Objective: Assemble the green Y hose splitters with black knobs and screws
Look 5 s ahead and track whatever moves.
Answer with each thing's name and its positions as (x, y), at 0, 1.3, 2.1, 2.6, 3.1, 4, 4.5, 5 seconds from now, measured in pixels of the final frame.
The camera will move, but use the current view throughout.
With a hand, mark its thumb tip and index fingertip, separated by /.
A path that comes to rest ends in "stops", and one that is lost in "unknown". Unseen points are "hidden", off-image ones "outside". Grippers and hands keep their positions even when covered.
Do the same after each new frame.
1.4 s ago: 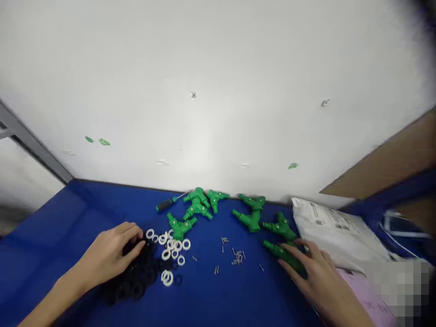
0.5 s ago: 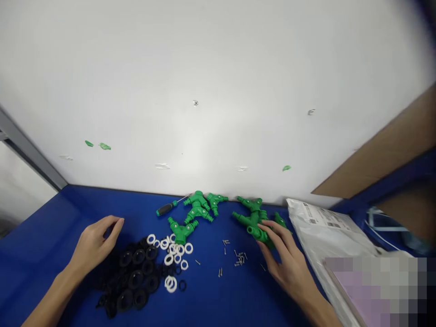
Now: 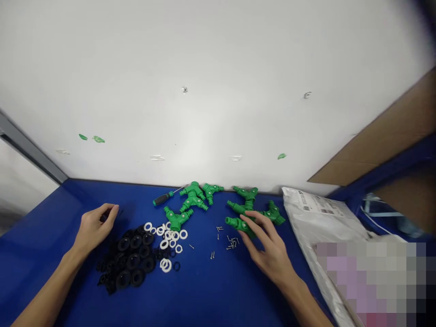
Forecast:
green Y hose splitter: (244, 226) (157, 220) (172, 229) (174, 229) (181, 258) (187, 257) (199, 292) (197, 291)
white washer: (166, 264) (166, 264) (176, 265) (194, 232) (189, 260) (191, 256) (200, 293) (198, 291)
left hand: (118, 207)/(117, 212) (168, 217)/(169, 211) (173, 231)/(175, 223) (176, 232)/(178, 221) (192, 257)/(194, 248) (194, 260)/(202, 248) (204, 294)/(210, 274) (202, 293)/(205, 279)
right hand: (244, 229)/(240, 215) (166, 273)/(169, 268) (174, 262)/(173, 263) (195, 231)/(190, 231) (188, 255)/(189, 260) (187, 256)/(191, 248) (200, 225)/(190, 236) (150, 242)/(140, 241)

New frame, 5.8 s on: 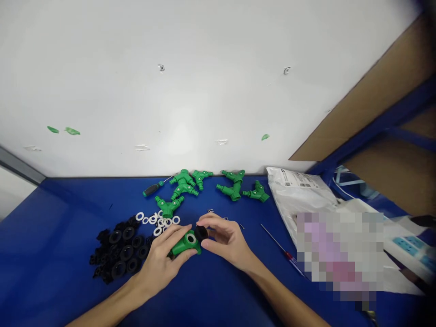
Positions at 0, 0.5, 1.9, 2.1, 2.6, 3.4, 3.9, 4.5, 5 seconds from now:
green Y hose splitter: (185, 244) (184, 249) (183, 258) (185, 257) (184, 251) (180, 247) (182, 250) stops
black threaded adapter ring: (201, 234) (197, 238) (196, 250) (199, 247) (197, 243) (195, 241) (197, 244) stops
left hand: (193, 248)/(195, 230) (194, 256)/(185, 243) (190, 262)/(185, 250) (194, 263)/(186, 248) (194, 260)/(185, 248) (192, 255)/(187, 241) (193, 258)/(190, 245) stops
right hand: (200, 243)/(195, 227) (199, 251)/(192, 233) (197, 267)/(190, 244) (200, 259)/(195, 245) (197, 252)/(190, 235) (197, 249)/(192, 239) (195, 258)/(194, 243) (196, 261)/(188, 240) (195, 255)/(189, 241)

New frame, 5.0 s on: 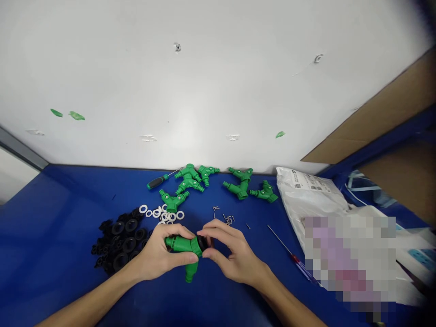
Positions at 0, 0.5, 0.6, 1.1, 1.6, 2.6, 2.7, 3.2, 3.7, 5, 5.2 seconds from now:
green Y hose splitter: (188, 248) (191, 261) (191, 263) (191, 263) (173, 225) (173, 219) (179, 228) (187, 240) (188, 243) stops
black threaded adapter ring: (202, 243) (205, 253) (202, 249) (192, 230) (184, 214) (176, 205) (187, 218) (197, 233) (201, 237) stops
white washer: hidden hidden hidden hidden (164, 246) (197, 221) (201, 219) (201, 232) (207, 230) (199, 236) (200, 235)
left hand: (197, 258)/(193, 244) (201, 274)/(196, 258) (203, 280)/(198, 265) (205, 280)/(199, 264) (179, 226)/(176, 217) (177, 221)/(172, 213) (184, 233)/(179, 221) (195, 246)/(191, 233) (197, 252)/(193, 238) stops
right hand: (201, 253)/(196, 238) (203, 260)/(204, 256) (204, 259)/(208, 264) (203, 255)/(212, 267) (202, 232)/(198, 240) (200, 220)/(196, 224) (205, 219)/(201, 223) (205, 233)/(201, 235) (210, 224)/(206, 224) (202, 245)/(198, 241) (202, 245)/(198, 239)

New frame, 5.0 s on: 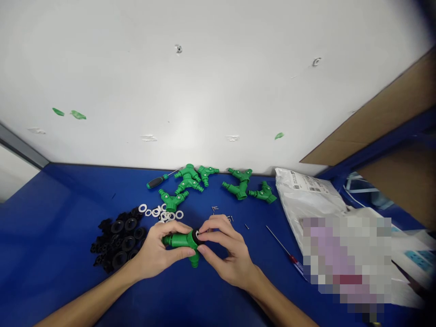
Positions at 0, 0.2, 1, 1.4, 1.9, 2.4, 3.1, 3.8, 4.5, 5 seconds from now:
green Y hose splitter: (185, 243) (186, 243) (187, 245) (187, 246) (190, 249) (190, 252) (189, 255) (185, 239) stops
black threaded adapter ring: (197, 237) (197, 236) (201, 242) (202, 242) (203, 248) (204, 251) (203, 251) (192, 223) (187, 237) (183, 235)
white washer: (198, 234) (199, 234) (203, 240) (203, 242) (205, 247) hidden hidden hidden hidden hidden
left hand: (194, 251)/(192, 237) (194, 250)/(192, 236) (195, 256)/(195, 239) (195, 254)/(199, 240) (195, 256)/(203, 241) (194, 260)/(203, 246) (198, 268)/(197, 249) (181, 232)/(184, 215) (182, 245)/(194, 237) (181, 245)/(187, 236)
right hand: (200, 244)/(197, 240) (201, 244)/(197, 238) (208, 240)/(204, 242) (198, 241)/(195, 236) (205, 253)/(198, 240) (203, 257)/(201, 245) (204, 252)/(203, 243) (213, 224)/(209, 226) (198, 247)/(190, 230) (197, 248)/(187, 231)

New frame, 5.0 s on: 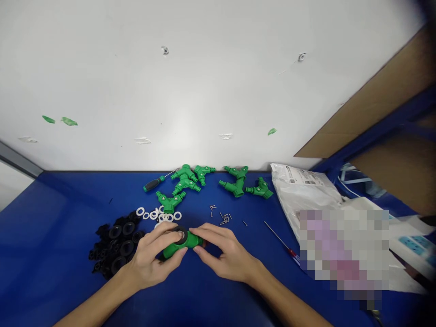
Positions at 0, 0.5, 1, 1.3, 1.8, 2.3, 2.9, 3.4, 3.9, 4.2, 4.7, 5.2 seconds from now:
green Y hose splitter: (184, 242) (174, 221) (166, 214) (171, 214) (162, 210) (162, 213) (142, 199) (142, 203) (91, 190) (86, 190) stops
black threaded adapter ring: (181, 236) (158, 222) (157, 230) (161, 230) (159, 225) (151, 223) (145, 209) (147, 217) (100, 206) (96, 204) (96, 206) (96, 209)
white washer: hidden hidden hidden hidden (159, 225) (152, 217) (145, 209) hidden hidden hidden hidden hidden
left hand: (180, 245)/(184, 237) (175, 221)/(166, 216) (158, 211)/(172, 210) (160, 213)/(172, 223) (158, 204)/(174, 204) (153, 207)/(172, 206) (141, 193)/(149, 196) (149, 203)/(150, 194) (96, 185)/(98, 185) (93, 183)/(91, 184) stops
right hand: (196, 248)/(185, 232) (216, 212)/(209, 211) (210, 217)/(204, 217) (206, 225)/(199, 218) (209, 220)/(202, 215) (206, 223)/(200, 222) (200, 229)/(194, 230) (208, 219)/(203, 218) (182, 233)/(177, 236) (127, 223)/(123, 225) (114, 245)/(112, 246) (118, 247)/(118, 249)

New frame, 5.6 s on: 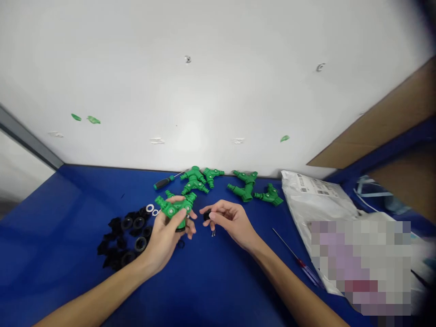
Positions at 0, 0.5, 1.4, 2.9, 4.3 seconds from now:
green Y hose splitter: (177, 210) (199, 228) (201, 233) (204, 234) (199, 234)
black threaded adapter ring: (181, 228) (206, 247) (206, 251) (204, 250) (199, 253)
small black knob: (207, 215) (211, 223) (210, 230) (203, 226) (200, 227)
left hand: (190, 208)/(184, 199) (203, 233)/(202, 213) (206, 236)/(210, 221) (205, 230)/(209, 227) (199, 228)/(203, 230)
right hand: (209, 212)/(212, 216) (212, 229)/(210, 220) (206, 236)/(215, 242) (232, 207)/(227, 209) (223, 220)/(216, 219)

